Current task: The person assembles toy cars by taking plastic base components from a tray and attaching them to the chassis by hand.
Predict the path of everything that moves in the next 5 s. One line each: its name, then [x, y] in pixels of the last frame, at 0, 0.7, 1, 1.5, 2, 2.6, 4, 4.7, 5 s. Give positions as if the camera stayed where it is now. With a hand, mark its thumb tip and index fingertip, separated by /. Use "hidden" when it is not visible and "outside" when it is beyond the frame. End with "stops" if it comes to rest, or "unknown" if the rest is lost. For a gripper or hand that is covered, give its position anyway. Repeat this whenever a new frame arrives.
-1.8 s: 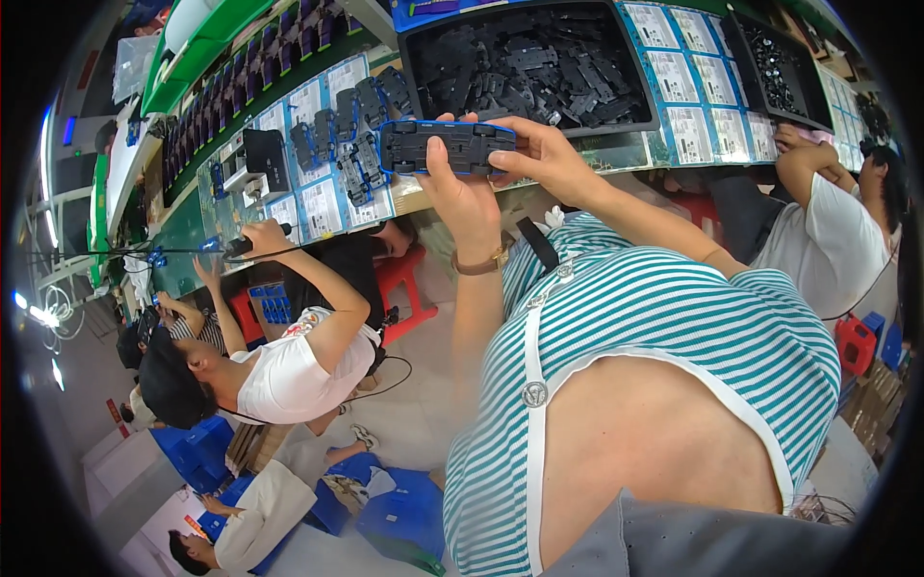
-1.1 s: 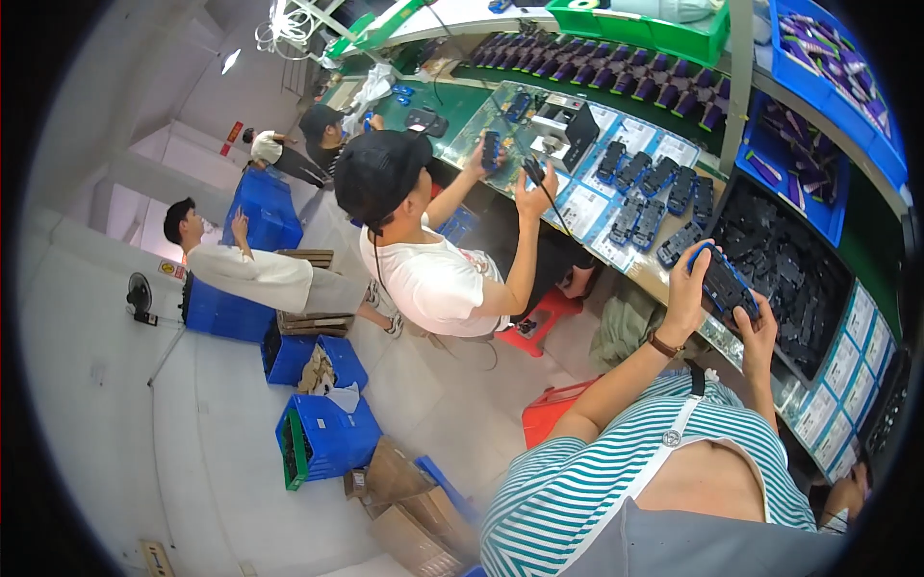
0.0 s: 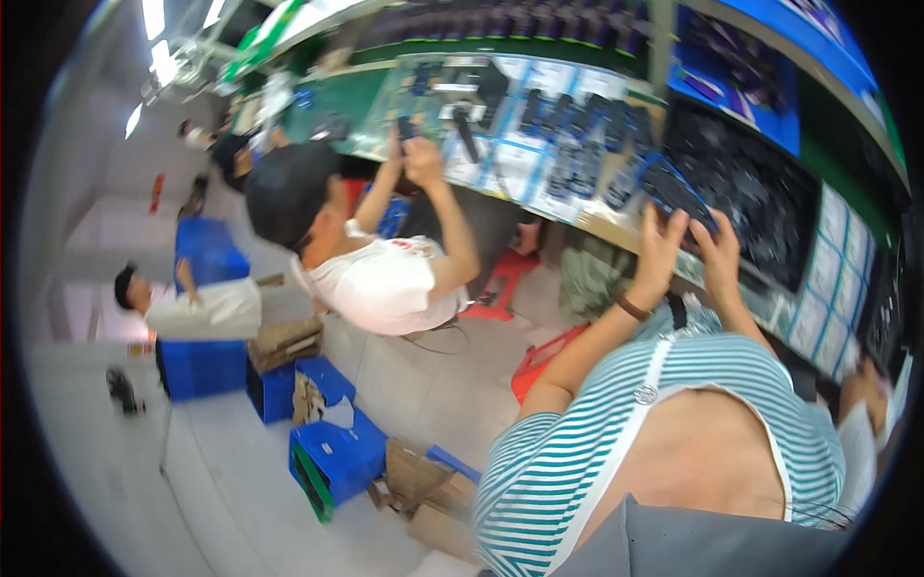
blue toy car with black underside: [677, 198] [538, 149] [564, 164] [555, 165] [544, 166] stops
left hand: [680, 214]/[672, 196] [542, 162]/[534, 151] [556, 170]/[555, 166] [570, 167]/[561, 157] [671, 188]/[654, 162] [730, 206]/[709, 167] [680, 189]/[674, 170] stops
right hand: [695, 224]/[697, 210] [725, 250]/[725, 237] [732, 265]/[734, 254] [755, 257]/[767, 243] [796, 252]/[813, 251] stops

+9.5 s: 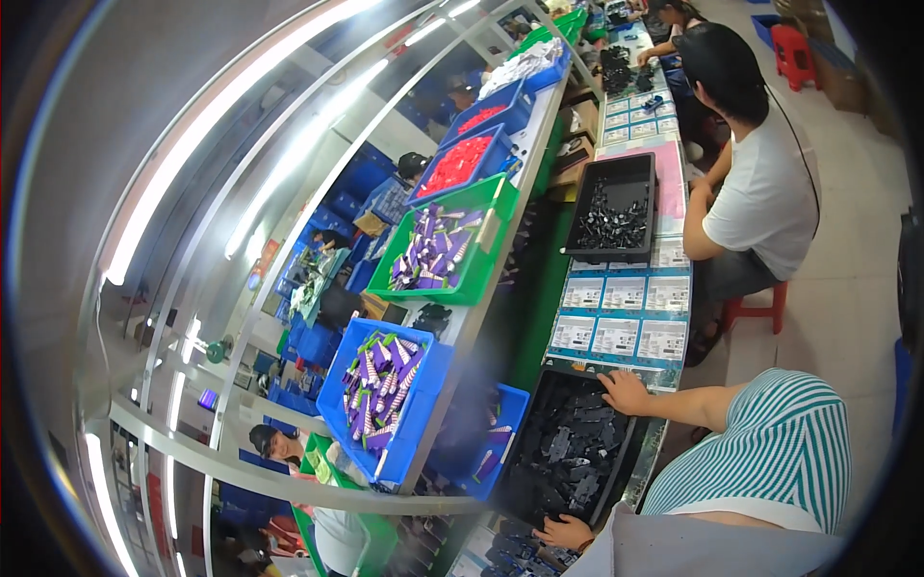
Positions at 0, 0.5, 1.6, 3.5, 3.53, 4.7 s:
right hand: [606, 397]/[602, 375] [600, 401]/[596, 378] [613, 378]/[605, 361] [605, 398]/[602, 377] stops

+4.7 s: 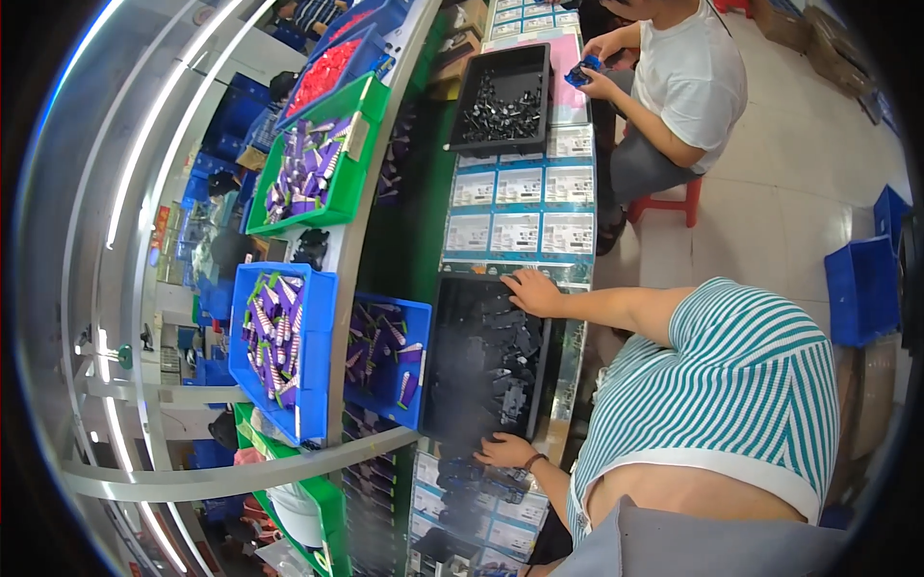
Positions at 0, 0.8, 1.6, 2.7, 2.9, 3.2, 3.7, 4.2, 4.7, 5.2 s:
blue toy car with black underside: [583, 72] [583, 72] [583, 72] [583, 72] [583, 72] [583, 72] [583, 72] [583, 72] [583, 72] [536, 236]
left hand: [494, 436]/[484, 439] [494, 438]/[483, 441] [495, 437]/[484, 440] [493, 436]/[484, 440] [494, 437]/[485, 440] [494, 436]/[485, 440] [495, 434]/[484, 438] [494, 437]/[483, 441] [489, 443]/[481, 445] [504, 458]/[496, 459]

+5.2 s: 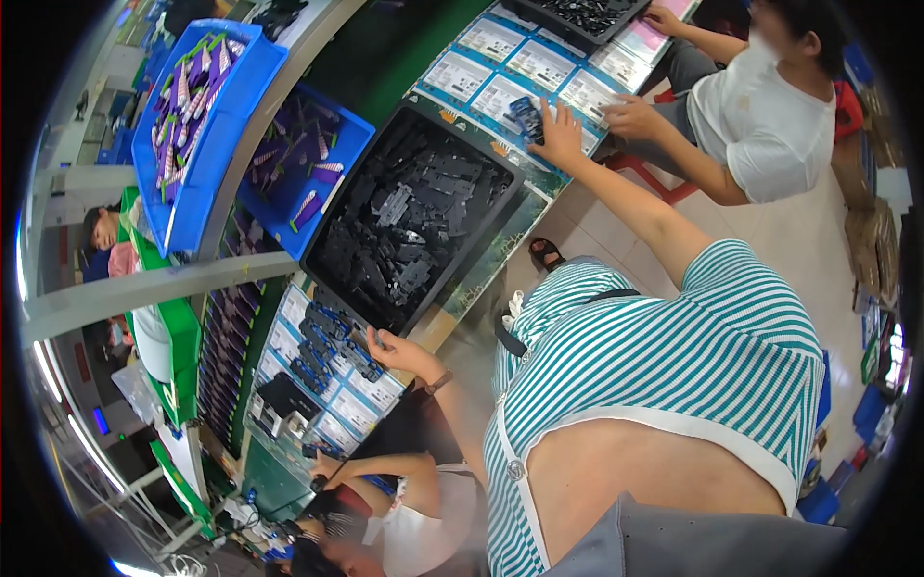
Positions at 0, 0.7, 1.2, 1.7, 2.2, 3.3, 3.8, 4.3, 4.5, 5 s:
blue toy car with black underside: [528, 120] [460, 197] [409, 355] [391, 395] [380, 381] [415, 354] [436, 300] [395, 288] [377, 322] [352, 378]
black plastic base plate: hidden hidden hidden hidden [381, 262] hidden hidden [471, 171] [430, 242] [404, 425]
left hand: [380, 331]/[370, 328] [420, 267]/[439, 236] [400, 359]/[403, 325] [393, 389]/[389, 360] [375, 381]/[378, 338] [369, 355]/[383, 323] [371, 278]/[397, 249] [346, 286]/[379, 241] [334, 330]/[355, 287] [328, 400]/[331, 357]
right hand: [531, 146]/[543, 98] [493, 217]/[467, 169] [389, 272]/[366, 273] [408, 239]/[384, 236] [406, 266]/[368, 250] [423, 224]/[430, 211] [442, 184]/[446, 191] [488, 208]/[489, 171] [453, 279]/[443, 228] [429, 414]/[389, 413]

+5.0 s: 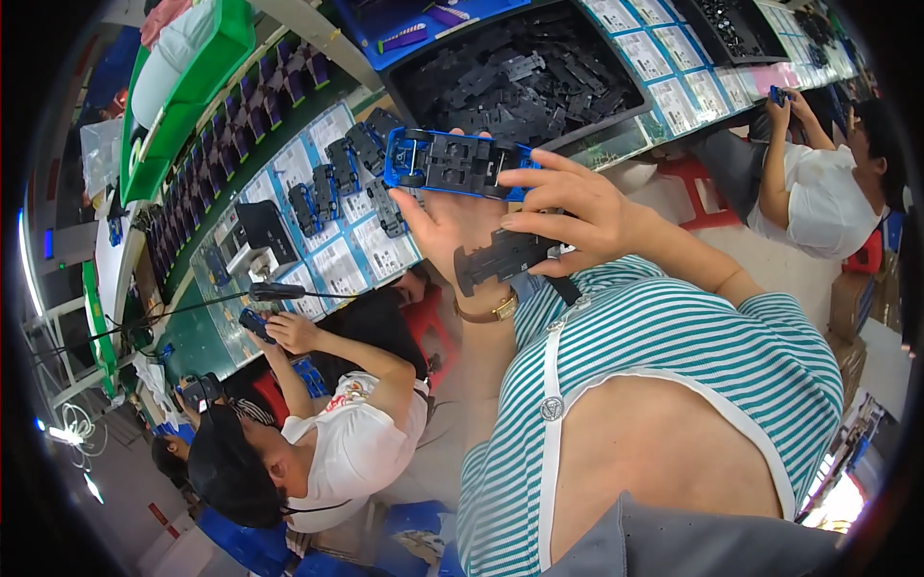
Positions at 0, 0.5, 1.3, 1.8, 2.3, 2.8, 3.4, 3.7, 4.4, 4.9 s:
blue toy car with black underside: [462, 164] [457, 180] [457, 184] [457, 189] [441, 196] [440, 189] [363, 241] [370, 220] hidden hidden
black plastic base plate: [508, 255] [539, 226] [460, 187] [457, 191] [441, 199] [440, 194] [363, 241] [370, 220] hidden hidden
left hand: [389, 193]/[436, 134] [382, 208]/[426, 149] [436, 195]/[435, 163] [441, 190]/[425, 164] [418, 201]/[408, 169] [430, 199]/[415, 182] [357, 233]/[351, 235] [366, 208]/[363, 211] [368, 177]/[349, 183] [444, 142]/[423, 133]
right hand: [537, 257]/[515, 221] [551, 250]/[539, 182] [488, 212]/[469, 154] [489, 215]/[472, 151] [490, 203]/[471, 169] [479, 204]/[470, 170] [547, 170]/[538, 160] [589, 166]/[582, 157] [596, 88]/[604, 74] [589, 71]/[602, 58]

